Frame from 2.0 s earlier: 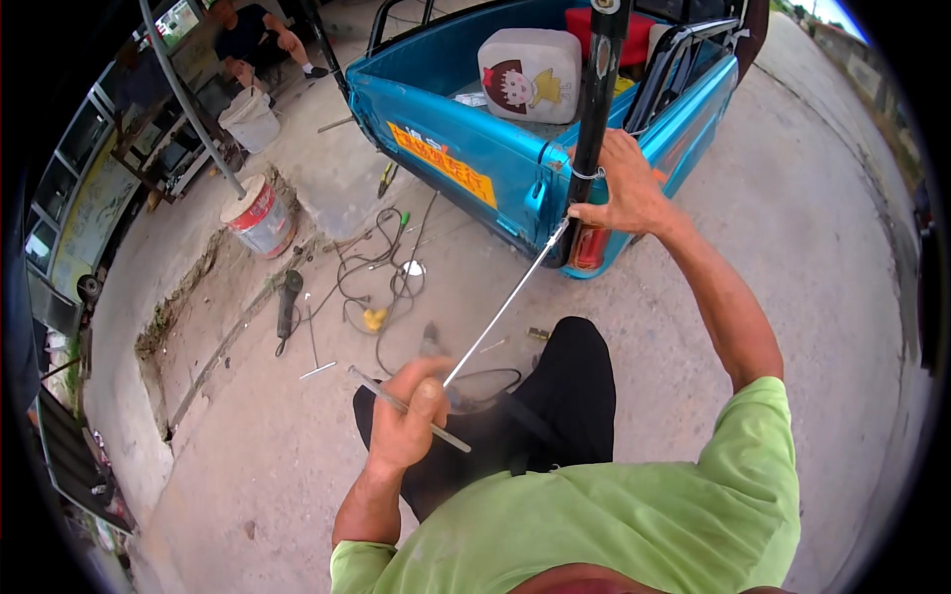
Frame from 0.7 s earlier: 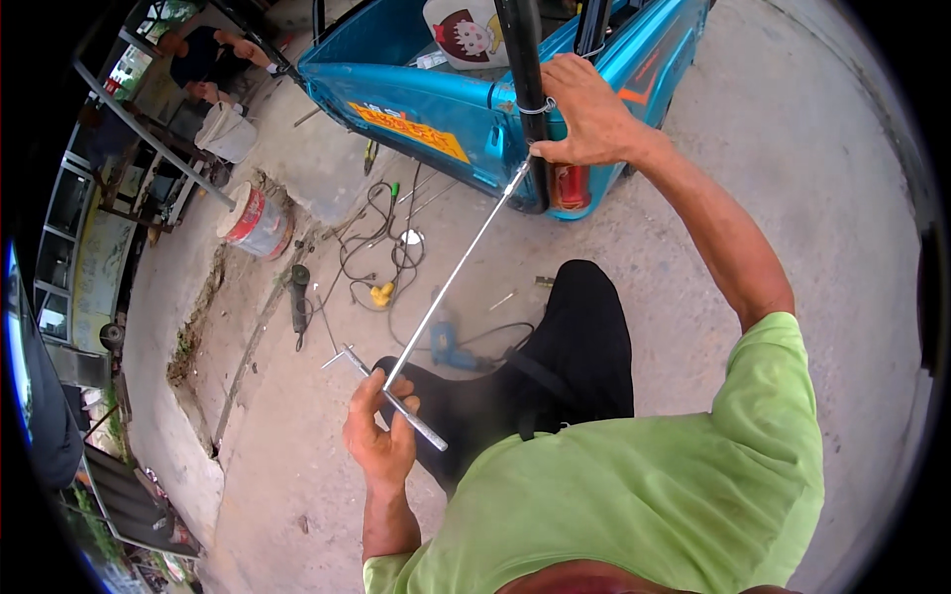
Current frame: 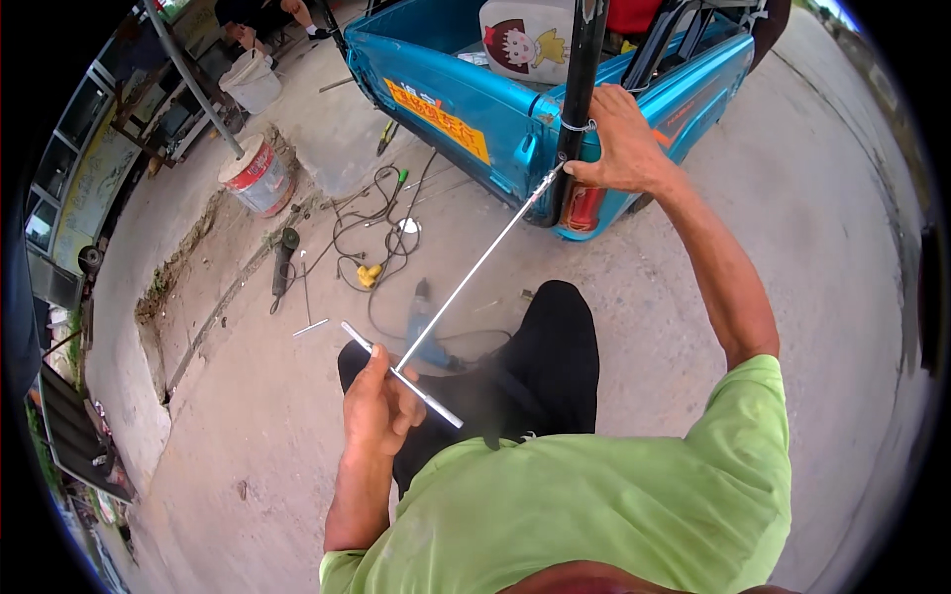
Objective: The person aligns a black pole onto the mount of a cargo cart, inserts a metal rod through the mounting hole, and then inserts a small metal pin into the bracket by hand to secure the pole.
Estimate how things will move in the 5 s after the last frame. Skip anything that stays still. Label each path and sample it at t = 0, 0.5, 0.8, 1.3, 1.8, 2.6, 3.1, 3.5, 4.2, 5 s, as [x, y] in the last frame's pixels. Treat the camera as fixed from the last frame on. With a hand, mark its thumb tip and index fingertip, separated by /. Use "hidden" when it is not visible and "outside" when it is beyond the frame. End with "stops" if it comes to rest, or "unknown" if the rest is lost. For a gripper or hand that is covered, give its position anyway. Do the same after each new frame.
T-handle socket wrench: [464, 285] [450, 267] [454, 261] [457, 266] [458, 277] [454, 272] [432, 266] [425, 270] [420, 268] [450, 275]
black metal pole: [581, 74] [566, 83] [566, 90] [561, 83] [564, 82] [587, 37] [592, 38] [599, 30] [605, 20] [588, 12]
left hand: [368, 346]/[405, 370] [381, 369]/[346, 335] [384, 380]/[358, 345] [350, 344]/[381, 349] [371, 368]/[349, 333] [360, 355]/[405, 365] [363, 350]/[342, 324] [377, 359]/[360, 327] [388, 359]/[370, 325] [365, 349]/[333, 314]

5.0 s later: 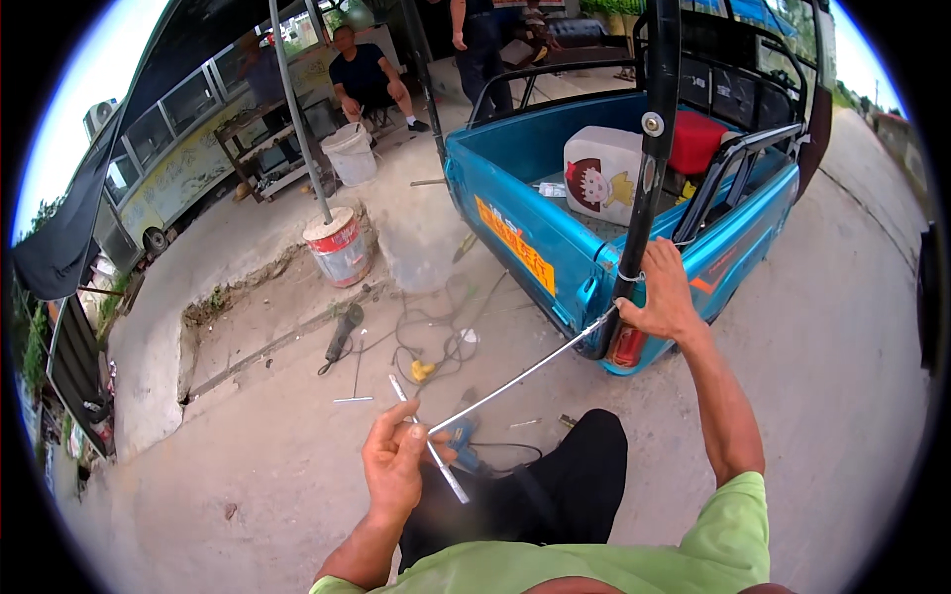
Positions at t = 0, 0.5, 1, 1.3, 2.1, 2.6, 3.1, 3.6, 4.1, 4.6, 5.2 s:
T-handle socket wrench: [505, 386] [500, 384] [503, 378] [435, 394] [328, 102] [380, 305] [507, 436] [449, 377] [279, 120] [306, 152] [334, 185]
black metal pole: [651, 171] [648, 174] [654, 169] [661, 169] [668, 162] [672, 168] [673, 170] [680, 164] [685, 157] [681, 161] [678, 163]
left hand: [421, 427]/[398, 393] [417, 423]/[436, 443] [408, 409]/[441, 418] [357, 403]/[371, 400] [335, 39]/[342, 36] [392, 301]/[398, 306] [505, 451]/[501, 457] [442, 370]/[450, 371] [328, 105]/[344, 101] [325, 79]/[338, 84] [355, 186]/[369, 187]

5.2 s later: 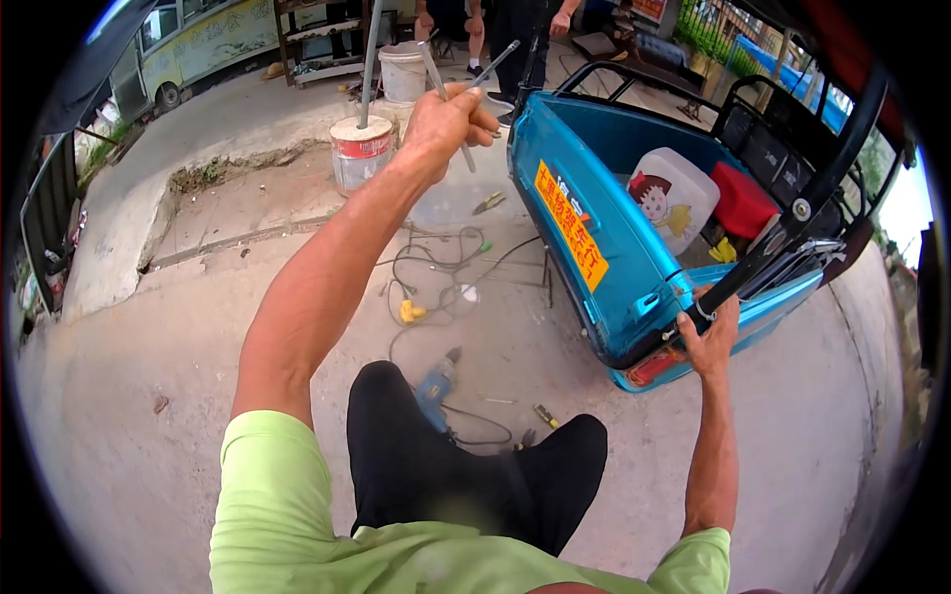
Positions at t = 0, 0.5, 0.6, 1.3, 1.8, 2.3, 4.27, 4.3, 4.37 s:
T-handle socket wrench: [478, 80] [451, 421] [451, 420] [487, 420] stops
black metal pole: [777, 238] [772, 232] [777, 235] [764, 237] [757, 234] [758, 238] [764, 251] [765, 252] [765, 241]
left hand: [473, 94]/[482, 103] [468, 409]/[472, 417] [469, 413]/[465, 420] [670, 336]/[648, 338] [670, 328]/[650, 336] [667, 331]/[645, 339] [612, 364]/[596, 363] [582, 371]/[566, 369] [529, 374]/[517, 373]
right hand: [686, 315]/[705, 299] [684, 316]/[702, 298] [684, 317]/[703, 299] [700, 311]/[704, 297] [698, 302]/[703, 294] [738, 269]/[726, 255] [740, 239]/[734, 246] stops

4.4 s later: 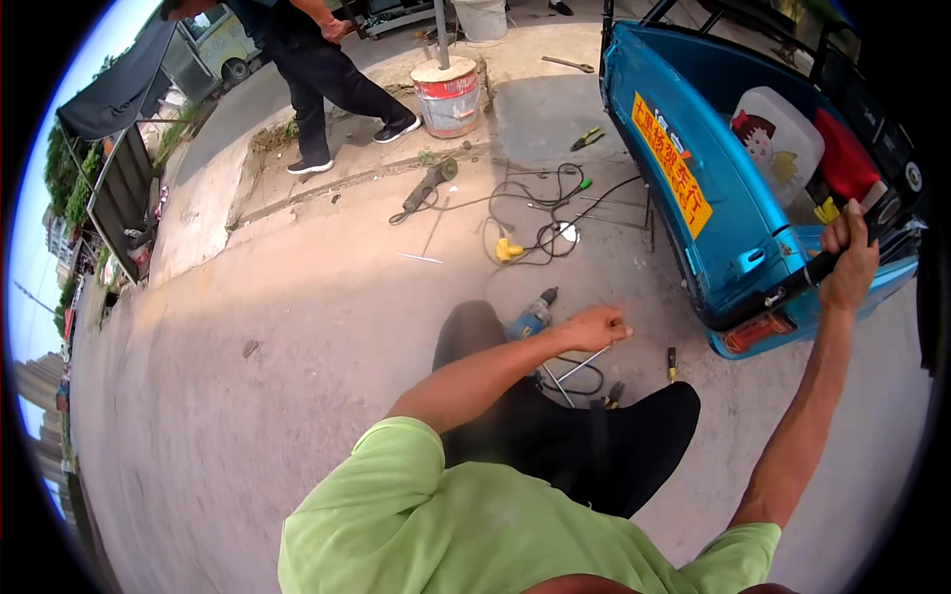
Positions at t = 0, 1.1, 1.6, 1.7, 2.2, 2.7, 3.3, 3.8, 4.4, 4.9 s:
black metal pole: [877, 211] [867, 233] [867, 227] [871, 226] [871, 228] [874, 227] [876, 226] [879, 228] [873, 225] [859, 221]
left hand: [625, 328]/[613, 325] [148, 153]/[116, 169] [138, 182]/[115, 196] [167, 188]/[144, 198] [455, 313]/[450, 314] [459, 310]/[456, 311] [462, 309]/[460, 311] [463, 306]/[463, 309] [454, 308]/[452, 311] [291, 213]/[268, 211]

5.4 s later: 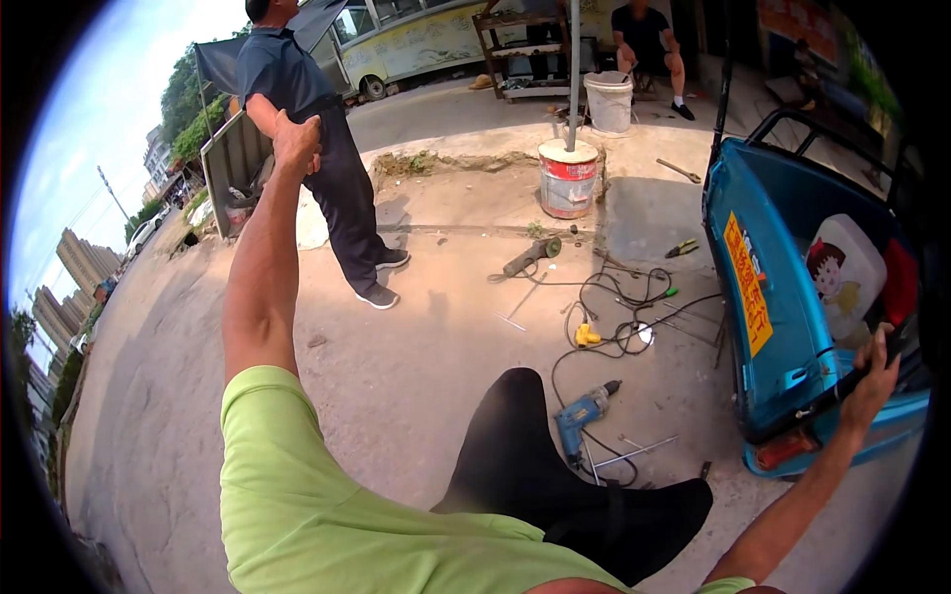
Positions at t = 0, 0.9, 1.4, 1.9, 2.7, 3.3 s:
black metal pole: [892, 346] [891, 329] [889, 329] [892, 328] [887, 328] [868, 336]
left hand: [287, 124]/[284, 134] [543, 381]/[537, 382] [463, 305]/[445, 291] [457, 385]/[450, 379] [459, 225]/[434, 198] [518, 405]/[515, 395]

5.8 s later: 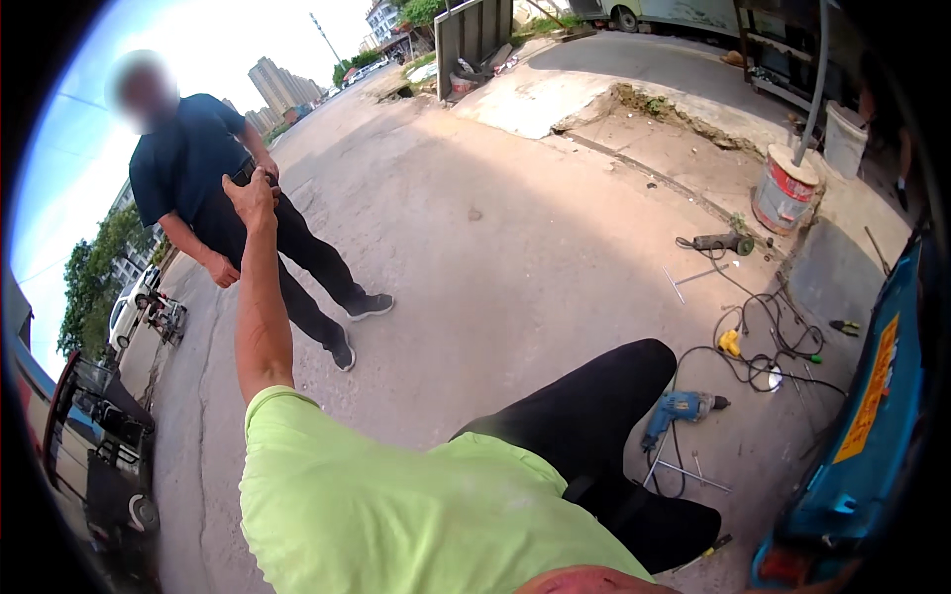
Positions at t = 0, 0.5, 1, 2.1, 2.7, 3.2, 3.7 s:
left hand: [260, 170]/[229, 177] [545, 375]/[542, 367] [557, 381]/[554, 384] [813, 557]/[817, 540] [835, 522]/[810, 533] [829, 527]/[817, 517] [828, 525]/[806, 523]

